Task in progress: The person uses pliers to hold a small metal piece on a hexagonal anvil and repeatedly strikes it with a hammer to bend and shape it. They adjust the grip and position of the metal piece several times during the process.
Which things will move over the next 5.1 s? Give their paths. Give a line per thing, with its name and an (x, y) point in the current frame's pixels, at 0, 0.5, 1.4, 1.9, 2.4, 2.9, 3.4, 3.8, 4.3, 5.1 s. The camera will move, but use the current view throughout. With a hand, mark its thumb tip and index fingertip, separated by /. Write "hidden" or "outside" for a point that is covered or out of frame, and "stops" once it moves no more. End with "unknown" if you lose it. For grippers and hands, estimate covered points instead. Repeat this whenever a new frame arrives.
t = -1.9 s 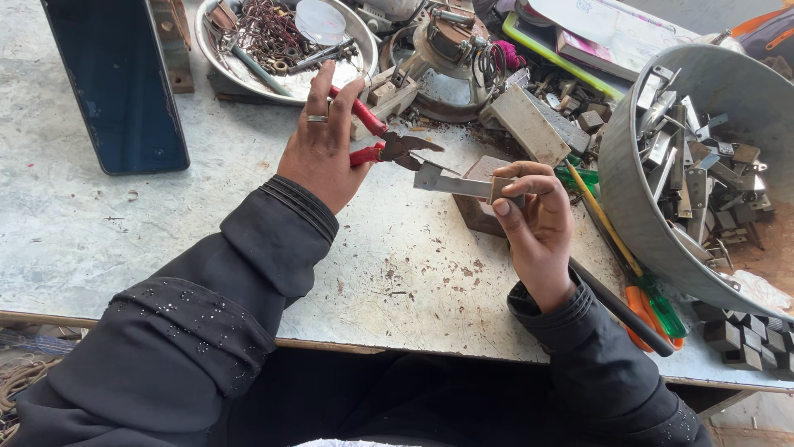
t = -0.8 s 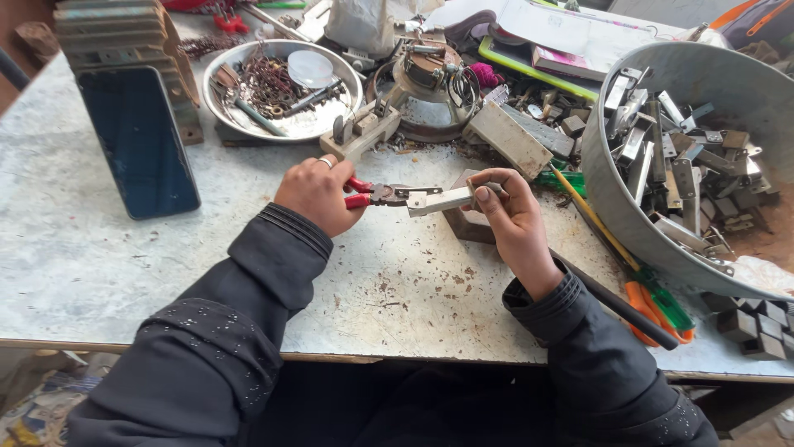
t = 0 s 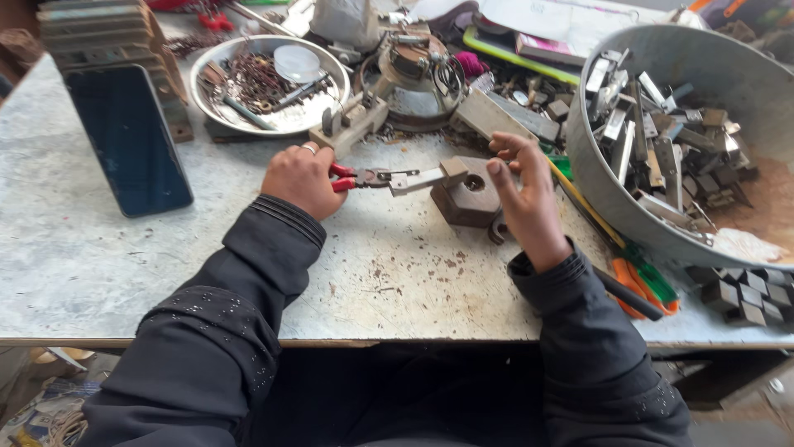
red-handled pliers: (355, 178) (355, 173) (353, 171) (380, 170) stops
metal strip with block end: (429, 178) (430, 173) (426, 173) (453, 177) (448, 175) (446, 174) (447, 175) (445, 173) (446, 181) (445, 184)
dark-handled hammer: (588, 272) (588, 272) (530, 276) (543, 299) (536, 280) (511, 216) (668, 185) (513, 213) (537, 215) (565, 197)
left hand: (345, 183)/(324, 170) (345, 179)/(325, 166) (345, 178)/(322, 159) (370, 171)/(349, 156) (365, 177)/(344, 156) (364, 177)/(346, 157) (362, 176)/(344, 155) (360, 169)/(342, 154) (367, 143)/(351, 143) (362, 140)/(350, 141)
right hand: (488, 163)/(493, 138) (535, 209)/(543, 197) (558, 329)/(570, 303) (557, 353)/(578, 316) (545, 341)/(567, 291) (534, 270)/(545, 228) (619, 282)/(653, 239) (529, 271)/(538, 229) (545, 278)/(558, 235) (576, 293)/(587, 244)

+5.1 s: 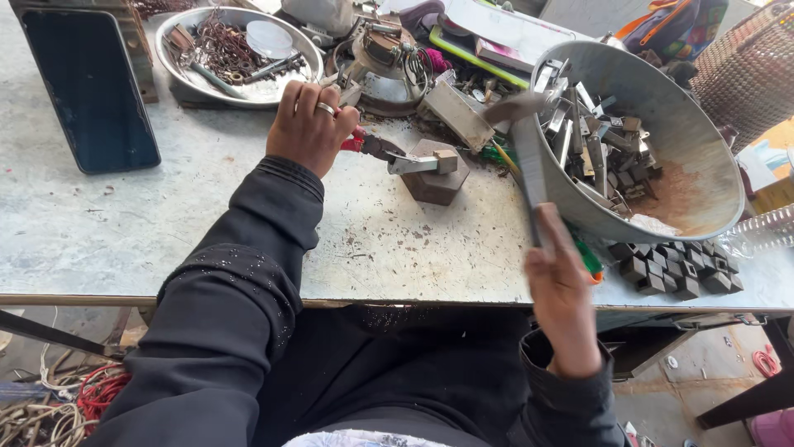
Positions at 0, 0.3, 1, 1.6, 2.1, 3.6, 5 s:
red-handled pliers: (361, 142) (360, 139) (361, 151) (363, 161) stops
dark-handled hammer: (531, 171) (476, 182) (491, 195) (501, 195) (511, 194) stops
left hand: (348, 116)/(337, 115) (348, 116)/(332, 121) (342, 148)/(336, 125) (367, 167)/(345, 157) (361, 165)/(352, 157) (365, 178)/(344, 163) (366, 177)/(353, 158)
right hand: (535, 257)/(544, 217) (501, 235)/(504, 208) (499, 244)/(508, 208) (510, 244)/(515, 207) (518, 239)/(519, 208) (507, 238)/(519, 201) (515, 245)/(523, 214)

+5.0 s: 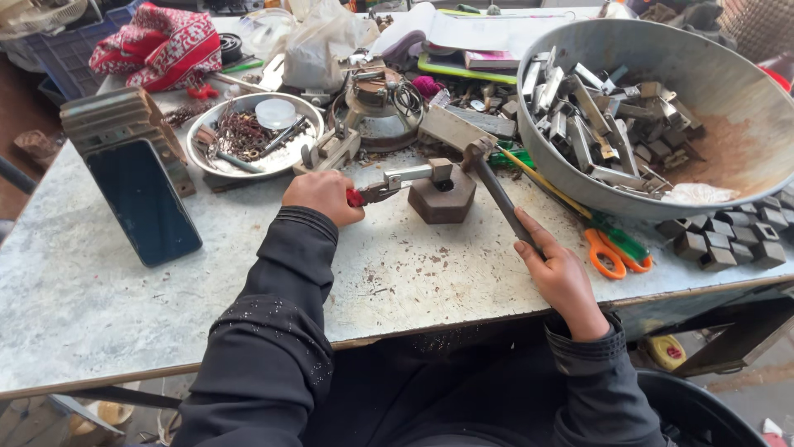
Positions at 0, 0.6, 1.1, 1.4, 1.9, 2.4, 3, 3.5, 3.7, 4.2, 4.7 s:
red-handled pliers: (360, 196) (363, 194) (352, 184) (352, 179) (349, 181) (356, 194) (357, 191) (362, 194) stops
metal strip with block end: (418, 173) (417, 171) (413, 169) (416, 166) (405, 142) (413, 170) stops
left hand: (360, 211)/(346, 197) (361, 208)/(351, 183) (362, 200)/(350, 173) (362, 193)/(351, 162) (362, 190)/(344, 168) (342, 194)/(346, 186) (344, 199)/(347, 185) (351, 203)/(353, 187) (349, 203)/(353, 190) (348, 204)/(355, 198) (347, 203)/(359, 191)

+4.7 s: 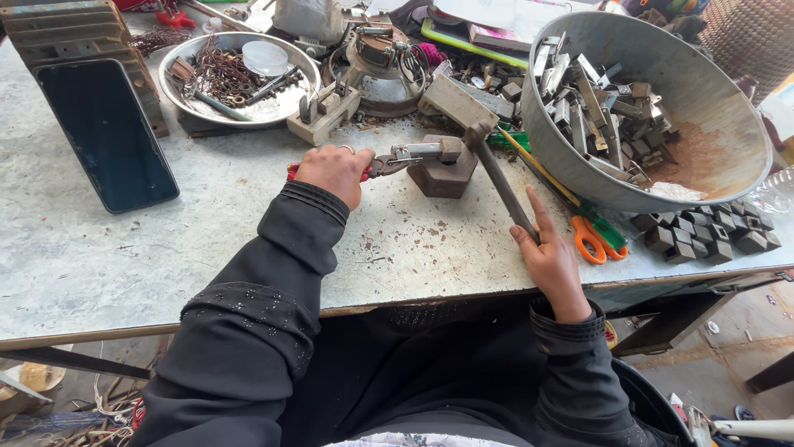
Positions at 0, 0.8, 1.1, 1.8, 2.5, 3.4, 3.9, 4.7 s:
dark-handled hammer: (502, 186) (489, 184) (500, 175) (496, 178) (570, 169) (599, 176) (527, 180) (505, 189)
left hand: (352, 171)/(365, 160) (352, 172)/(362, 164) (353, 173)/(361, 167) (371, 187)/(363, 168) (359, 165)/(350, 166) (382, 179)/(362, 170) (382, 179)/(362, 172) (386, 184)/(362, 176)
right hand: (513, 231)/(535, 189) (507, 235)/(513, 199) (504, 218)/(516, 182) (507, 223)/(511, 193) (535, 229)/(542, 221) (535, 235)/(550, 232) (514, 240)/(519, 238) (504, 242)/(514, 236)

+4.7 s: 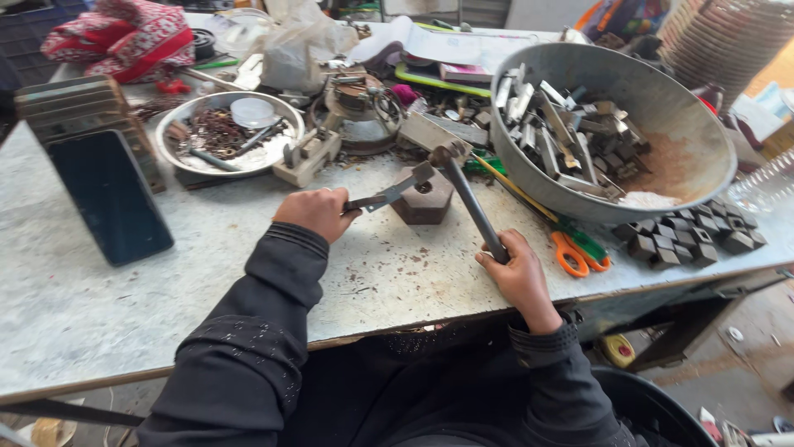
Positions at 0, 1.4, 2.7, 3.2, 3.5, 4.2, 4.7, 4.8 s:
left hand: (360, 212)/(337, 207) (357, 215)/(336, 206) (348, 192)/(322, 172) (164, 167)/(56, 159) (154, 174)/(49, 165) (141, 170)/(42, 164) (139, 171)/(48, 151) (138, 171)/(50, 150)
right hand: (477, 256)/(487, 250) (471, 256)/(482, 220) stops

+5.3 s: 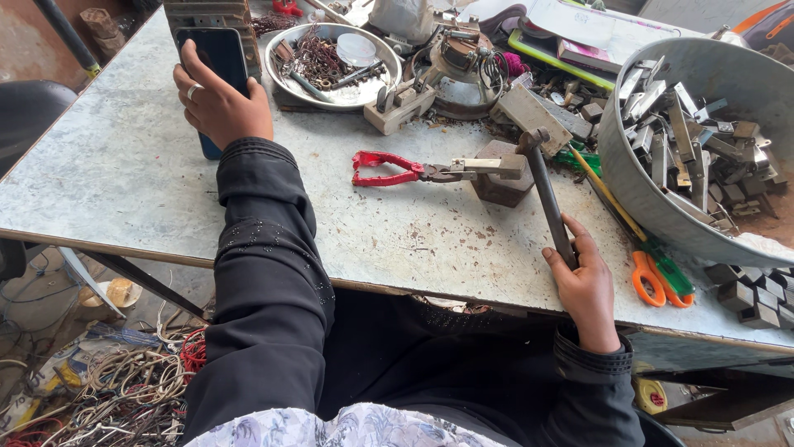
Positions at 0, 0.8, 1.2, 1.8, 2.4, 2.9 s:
dark-handled hammer: (548, 202) (548, 200) (547, 199) (545, 199) (545, 199) (569, 202)
left hand: (244, 83)/(183, 42) (250, 80)/(184, 44) (319, 71)/(249, 24) (410, 190)/(402, 159) (413, 178)/(395, 143) (398, 152)/(406, 145)
right hand: (544, 252)/(566, 216) (545, 251)/(565, 215) (544, 250)/(564, 214) (541, 251)/(563, 215) (541, 250)/(563, 215) (558, 255)/(598, 220)

